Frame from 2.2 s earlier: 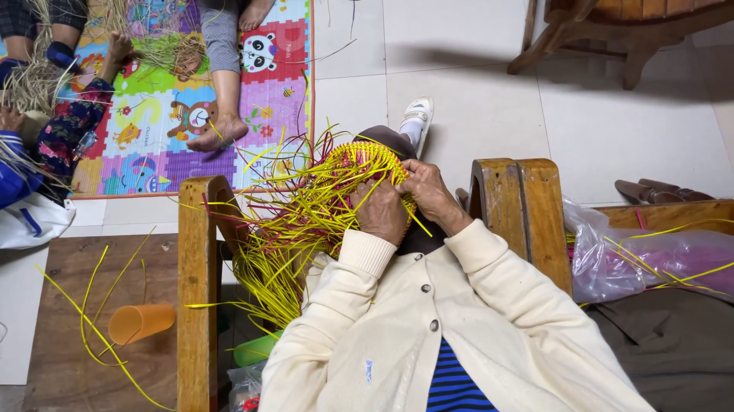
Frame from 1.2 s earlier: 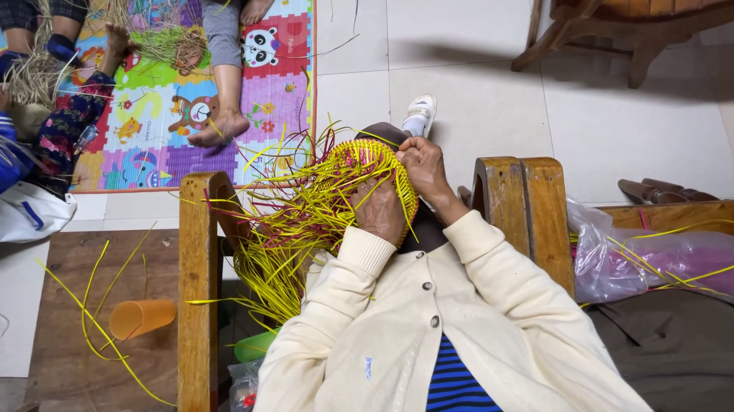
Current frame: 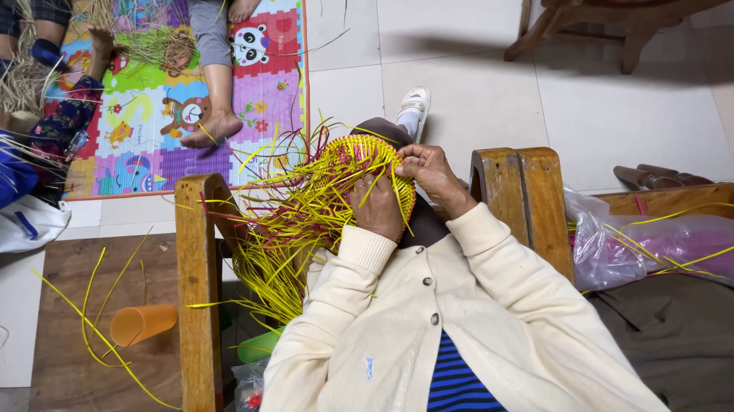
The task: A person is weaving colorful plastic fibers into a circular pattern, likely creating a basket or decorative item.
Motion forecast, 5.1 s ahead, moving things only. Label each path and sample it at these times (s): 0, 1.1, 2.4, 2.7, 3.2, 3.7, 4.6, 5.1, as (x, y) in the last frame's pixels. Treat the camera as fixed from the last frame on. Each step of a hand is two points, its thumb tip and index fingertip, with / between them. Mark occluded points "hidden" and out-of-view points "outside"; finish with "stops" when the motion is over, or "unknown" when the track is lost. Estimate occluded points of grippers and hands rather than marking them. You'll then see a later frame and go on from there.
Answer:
yellow and pink woven basket: (360, 177) (360, 178) (373, 150) (383, 160) (382, 168) (362, 173) (356, 160) (360, 174)
left hand: (385, 186)/(383, 187) (386, 191)/(382, 185) (331, 199)/(315, 192) (363, 233)/(349, 217) (330, 160)/(299, 141) (317, 197)/(299, 188) (321, 192)/(304, 193) (330, 211)/(309, 201)
right hand: (393, 169)/(395, 157) (395, 147)/(390, 153) (441, 127)/(415, 117) (425, 158)/(421, 120) (417, 167)/(415, 121) (404, 179)/(404, 151) (398, 186)/(395, 157) (429, 131)/(411, 131)

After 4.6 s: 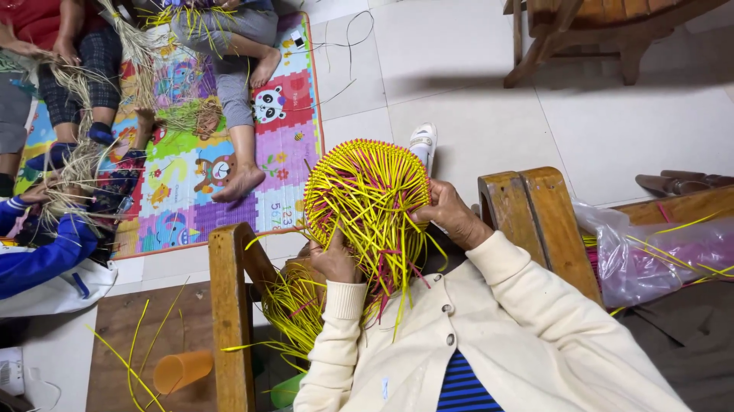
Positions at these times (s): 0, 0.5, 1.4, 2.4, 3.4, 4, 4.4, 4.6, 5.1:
yellow and pink woven basket: (367, 199) (372, 212) (367, 212) (365, 222) (361, 224) stops
left hand: (338, 232)/(323, 234) (348, 249)/(328, 242) (346, 255)/(327, 247) (407, 216)/(405, 206) (407, 235)/(390, 196) stops
right hand: (407, 219)/(401, 193) (430, 166)/(414, 168) (433, 171)/(411, 173) (414, 216)/(403, 180) (409, 190)/(406, 172) (412, 192)/(407, 183) (411, 190)/(415, 174) (405, 191)/(407, 177) (415, 182)/(420, 166)

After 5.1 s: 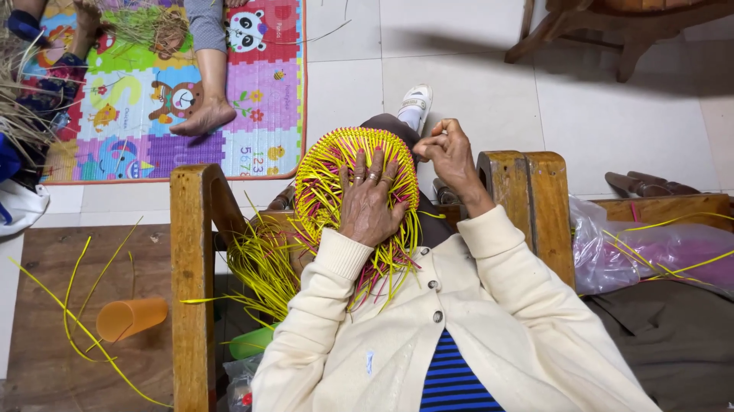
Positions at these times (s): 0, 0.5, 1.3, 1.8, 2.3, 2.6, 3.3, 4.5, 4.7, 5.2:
yellow and pink woven basket: (356, 185) (356, 186) (361, 186) (366, 182) (385, 170) (396, 158) (388, 185) (404, 186) stops
left hand: (406, 206)/(395, 162) (407, 207)/(398, 165) (367, 219)/(383, 211) (394, 181)/(404, 170) (381, 119)/(378, 107) (333, 175)/(332, 176) (332, 172)/(344, 177) (363, 211)/(368, 210) stops
right hand: (424, 148)/(432, 131) (420, 149)/(419, 137) (407, 166)/(403, 133) (406, 167)/(403, 142) (424, 138)/(407, 98) (446, 137)/(459, 118) (373, 233)/(364, 221) (355, 207)/(391, 212) (359, 209)/(390, 206) (373, 220)/(390, 208)

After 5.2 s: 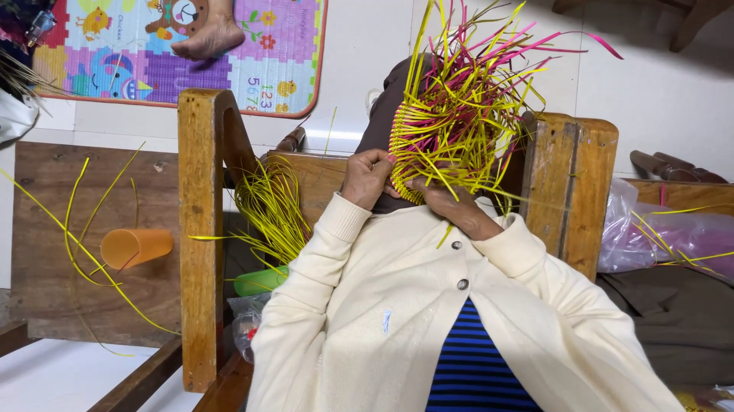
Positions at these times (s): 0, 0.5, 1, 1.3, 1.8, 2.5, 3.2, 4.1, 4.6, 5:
right hand: (402, 174)/(418, 163) (408, 176)/(417, 176) (409, 177)/(415, 165) (409, 175)/(417, 166) (414, 172)/(421, 167) (402, 167)/(411, 156) (421, 165)/(432, 176) (413, 162)/(427, 177) (428, 164)/(432, 178) (420, 175)/(423, 176)

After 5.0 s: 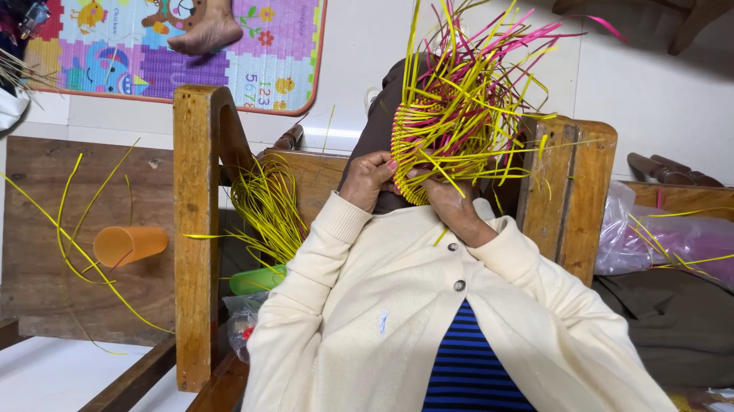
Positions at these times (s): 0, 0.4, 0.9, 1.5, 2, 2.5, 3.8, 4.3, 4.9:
right hand: (420, 175)/(423, 176) (415, 177)/(419, 181) (434, 175)/(425, 166) (414, 165)/(415, 178) (420, 163)/(425, 153) (415, 166)/(421, 159) (431, 168)/(434, 168) (437, 172)/(428, 166) (425, 176)/(426, 174)

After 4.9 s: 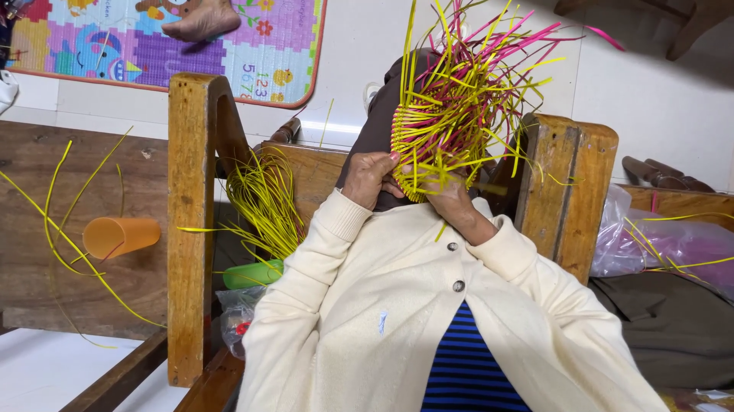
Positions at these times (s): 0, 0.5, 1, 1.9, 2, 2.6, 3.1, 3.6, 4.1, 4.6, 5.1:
yellow and pink woven basket: (443, 137) (443, 139) (442, 138) (429, 134) (429, 134) (433, 135) (423, 131) (417, 125) stops
left hand: (398, 155)/(404, 166) (398, 156)/(405, 166) (399, 182)/(400, 159) (374, 168)/(378, 162) (376, 166)/(379, 161) (380, 165)/(381, 163) (358, 125)/(366, 125) (364, 142)/(366, 128) (357, 150)/(362, 147) (355, 147)/(366, 145) (355, 144)/(354, 148)
right hand: (425, 172)/(426, 171) (413, 166)/(420, 157) (426, 164)/(425, 158) (392, 181)/(405, 167) (384, 173)/(409, 173) (389, 173)/(401, 172) (390, 140)/(412, 138) (385, 139)/(396, 129) (397, 147)/(402, 148) (395, 146)/(404, 165) (387, 149)/(394, 131)

